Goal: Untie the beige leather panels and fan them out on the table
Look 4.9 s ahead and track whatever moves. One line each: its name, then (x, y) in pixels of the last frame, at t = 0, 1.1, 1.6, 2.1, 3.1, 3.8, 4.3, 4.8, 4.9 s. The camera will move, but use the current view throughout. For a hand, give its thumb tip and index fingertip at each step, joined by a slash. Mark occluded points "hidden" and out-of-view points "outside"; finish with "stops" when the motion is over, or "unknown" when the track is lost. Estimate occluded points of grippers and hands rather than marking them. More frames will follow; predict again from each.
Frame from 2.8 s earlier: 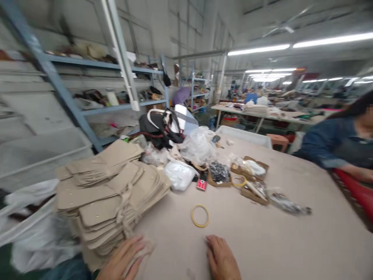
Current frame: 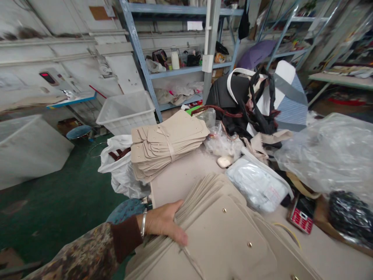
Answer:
bundle of beige leather panels: (210, 241) (210, 224) (216, 252) outside outside outside outside stops
beige fabric tie strip: (192, 263) (189, 238) (223, 278) outside hidden outside outside outside outside
left hand: (186, 246)/(194, 209) (179, 231)/(186, 207) (177, 230)/(187, 210) (176, 233)/(176, 201) outside outside outside (213, 242)/(217, 241) (212, 245)/(219, 245)

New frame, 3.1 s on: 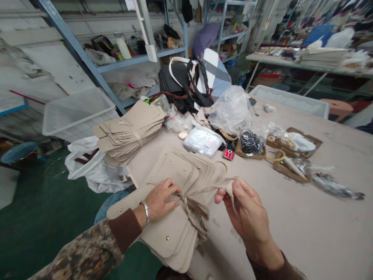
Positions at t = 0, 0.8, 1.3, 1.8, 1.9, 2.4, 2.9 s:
bundle of beige leather panels: (172, 202) (172, 202) (174, 204) (174, 204) (174, 204) (161, 197) (150, 191)
beige fabric tie strip: (204, 193) (190, 200) (188, 201) (186, 203) (177, 204) (127, 166) (123, 164)
left hand: (177, 203)/(181, 196) (179, 198)/(179, 196) (178, 191)/(178, 193) (161, 170)/(171, 175) (159, 170)/(171, 176) (135, 156)/(143, 167) (154, 178)/(155, 173)
right hand: (231, 183)/(227, 193) (181, 208)/(193, 226) unknown

